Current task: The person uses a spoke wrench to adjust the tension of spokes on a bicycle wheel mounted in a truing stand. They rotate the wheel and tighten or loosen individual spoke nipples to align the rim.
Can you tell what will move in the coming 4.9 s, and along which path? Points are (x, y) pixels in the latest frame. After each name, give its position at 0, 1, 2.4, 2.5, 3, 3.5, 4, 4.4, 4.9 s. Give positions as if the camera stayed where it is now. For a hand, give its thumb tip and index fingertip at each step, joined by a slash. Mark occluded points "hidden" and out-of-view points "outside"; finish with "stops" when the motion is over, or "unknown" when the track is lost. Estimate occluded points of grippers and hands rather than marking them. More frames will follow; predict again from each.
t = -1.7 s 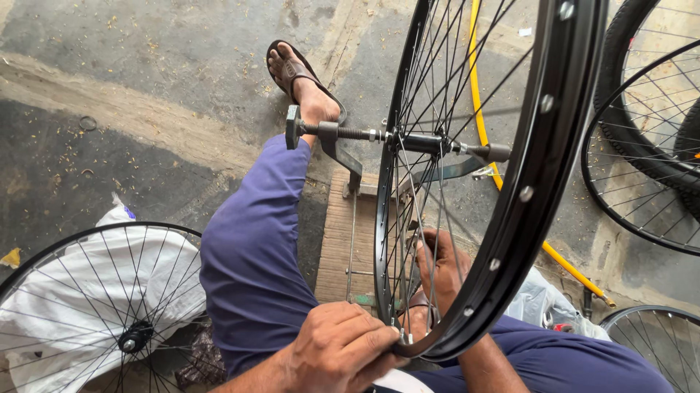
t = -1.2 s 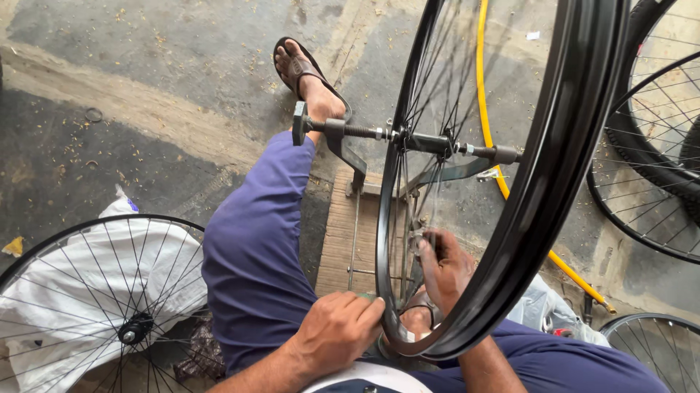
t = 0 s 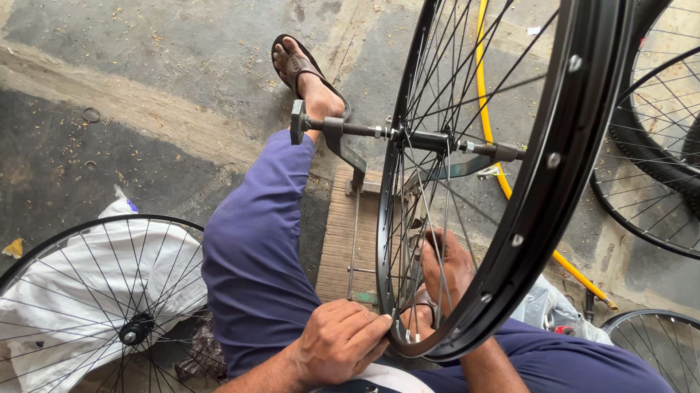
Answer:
small round metal spoke wrench: (418, 242) (406, 262) (394, 270) (394, 269) (418, 240) (426, 238) (424, 239) (424, 238) (420, 246)
left hand: (389, 335)/(389, 318) (402, 333)/(402, 313) (391, 316)/(395, 307) (389, 319)/(393, 307) (424, 352)/(413, 324) (376, 334)/(380, 311) (377, 334)/(381, 311) (376, 334)/(379, 311) (384, 341)/(384, 319)
right hand: (424, 241)/(426, 236) (402, 266)/(407, 259) (392, 282)/(390, 268) (392, 280)/(387, 263) (424, 244)/(423, 232) (432, 245)/(431, 232) (430, 246)/(428, 233) (428, 247)/(428, 235) (423, 251)/(424, 239)

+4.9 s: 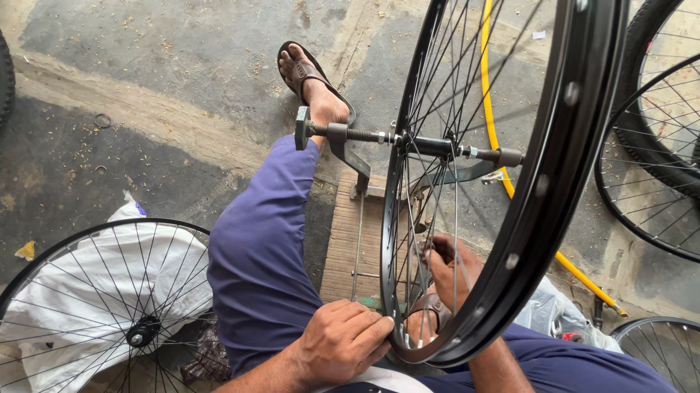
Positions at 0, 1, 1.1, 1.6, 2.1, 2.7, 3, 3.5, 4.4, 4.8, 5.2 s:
black spoked bicycle wheel: (443, 147) (447, 147) (448, 147) (452, 145) (463, 139) (474, 134) stops
small round metal spoke wrench: (425, 249) (398, 265) (398, 263) (406, 267) (426, 264) (437, 244) (449, 248) (448, 250) (424, 250) (428, 256) (422, 253)
left hand: (390, 342)/(389, 321) (395, 344)/(395, 322) (397, 344)/(396, 321) (404, 347)/(409, 323) (426, 332)/(422, 320) (432, 251)/(427, 229) (438, 262)/(440, 245) (440, 267)/(437, 245) (427, 260)/(428, 241) (425, 271)/(426, 254) (424, 223)/(407, 192)
right hand: (429, 254)/(430, 242) (388, 270)/(397, 266) (389, 269)/(397, 263) (409, 270)/(407, 257) (408, 268)/(436, 269) (440, 252)/(434, 236) (445, 253)/(442, 239) (445, 254)/(442, 239) (435, 259)/(435, 246) (448, 264)/(446, 250) (425, 264)/(424, 245)

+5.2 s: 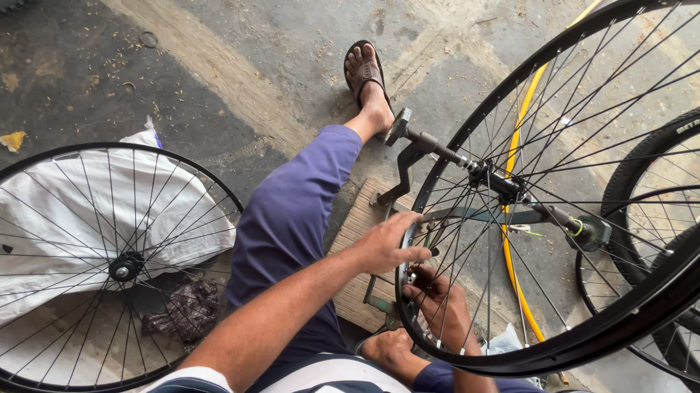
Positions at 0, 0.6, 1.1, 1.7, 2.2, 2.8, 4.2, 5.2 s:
black spoked bicycle wheel: (504, 187) (508, 187) (507, 187) (489, 190) (486, 191) (478, 191) (492, 189) (494, 189)
small round metal spoke wrench: (411, 277) (419, 284) (416, 283) (400, 278) (422, 268) (427, 275) (404, 290) (415, 317)
left hand: (428, 250)/(419, 216) (434, 272)/(427, 252) (436, 272)/(426, 253) (419, 264)/(418, 234) (407, 375)/(403, 353) (376, 365)/(386, 344) (404, 302)/(405, 281) (415, 333)/(419, 320)
right hand: (412, 288)/(415, 270) (416, 291)/(416, 271) (412, 284)/(416, 273) (401, 282)/(404, 274) (423, 275)/(430, 267) (430, 279)/(433, 266) (408, 309)/(418, 292) (415, 358)/(420, 348)

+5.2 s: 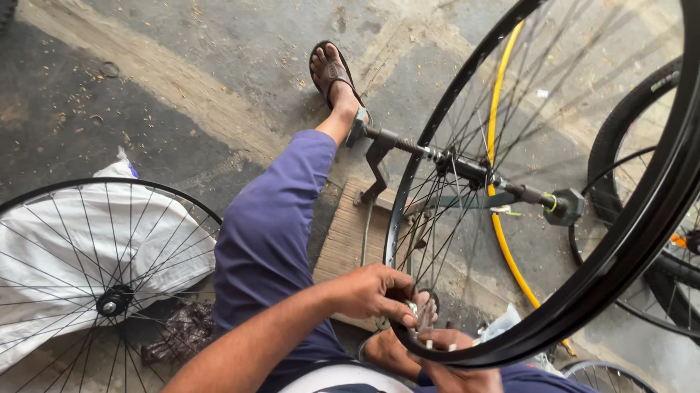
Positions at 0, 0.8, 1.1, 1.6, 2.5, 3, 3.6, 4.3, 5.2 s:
black spoked bicycle wheel: (474, 171) (458, 172) (470, 174) (451, 174) (486, 176) (443, 174) (439, 174) (441, 174) (449, 176)
small round metal spoke wrench: (411, 310) (395, 279) (411, 263) stops
left hand: (413, 326)/(417, 312) (407, 267)/(401, 267) (442, 368)/(423, 342) (365, 343)/(370, 321) (480, 205)/(486, 156) (353, 273)/(352, 260) (350, 287)/(345, 284) (344, 286)/(352, 272) (366, 360)/(370, 337)
right hand: (418, 350)/(422, 340) (386, 287)/(389, 275) (417, 273)/(417, 257) (421, 278)/(421, 259) (423, 272)/(423, 254) (420, 274)/(420, 257) (415, 274)/(415, 255) stops

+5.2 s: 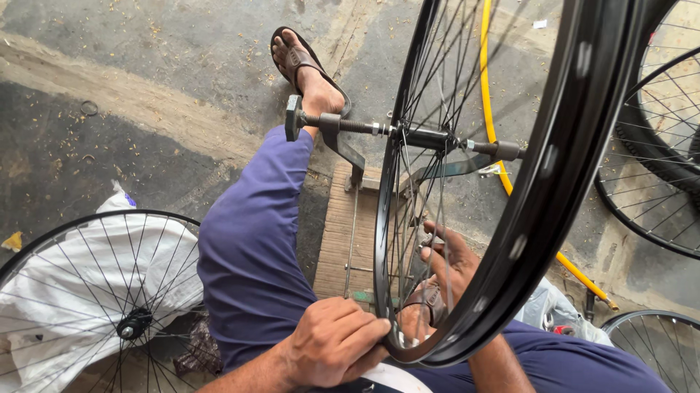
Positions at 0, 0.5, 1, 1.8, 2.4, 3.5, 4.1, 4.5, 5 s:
black spoked bicycle wheel: (437, 141) (440, 140) (452, 130) (459, 125) (468, 126) (469, 127) (458, 131) (446, 134) (445, 132)
small round metal spoke wrench: (427, 241) (421, 242) (411, 257) (410, 245) (422, 247) (420, 252) (420, 245) (412, 250) (404, 252)
left hand: (380, 346)/(380, 323) (387, 343)/(386, 319) (402, 232)/(399, 218) (409, 223)/(407, 217) (414, 228)/(419, 222) (424, 262)/(407, 241) (419, 245)/(410, 209) (406, 249)/(395, 213) (404, 249)/(395, 213)
right hand: (426, 251)/(429, 228) (419, 252)/(421, 234) (411, 261)/(405, 240) (399, 256)/(401, 250) (426, 250)/(419, 237) (427, 260)/(426, 241) (418, 246)/(414, 235) (396, 256)/(395, 244) (382, 259)/(393, 245)

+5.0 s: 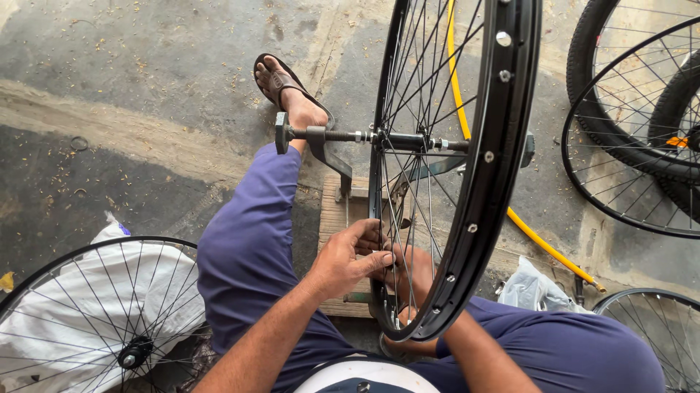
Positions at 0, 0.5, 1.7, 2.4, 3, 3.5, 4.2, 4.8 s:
small round metal spoke wrench: (392, 261) (393, 260) (398, 247) (415, 238) (421, 237) (413, 236) (408, 244) (406, 259)
left hand: (389, 257)/(378, 223) (392, 258)/(377, 221) (391, 245)/(373, 211) (370, 330)/(370, 308) (383, 351)/(378, 327) (384, 349)/(381, 326) (375, 332)/(374, 312) (401, 338)/(398, 318)
right hand: (371, 270)/(380, 255) (392, 266)/(386, 253) (399, 252)/(399, 237) (422, 241)/(419, 228) (426, 239)/(424, 221) (414, 244)/(416, 224) (408, 250)/(408, 228) (414, 264)/(407, 247)

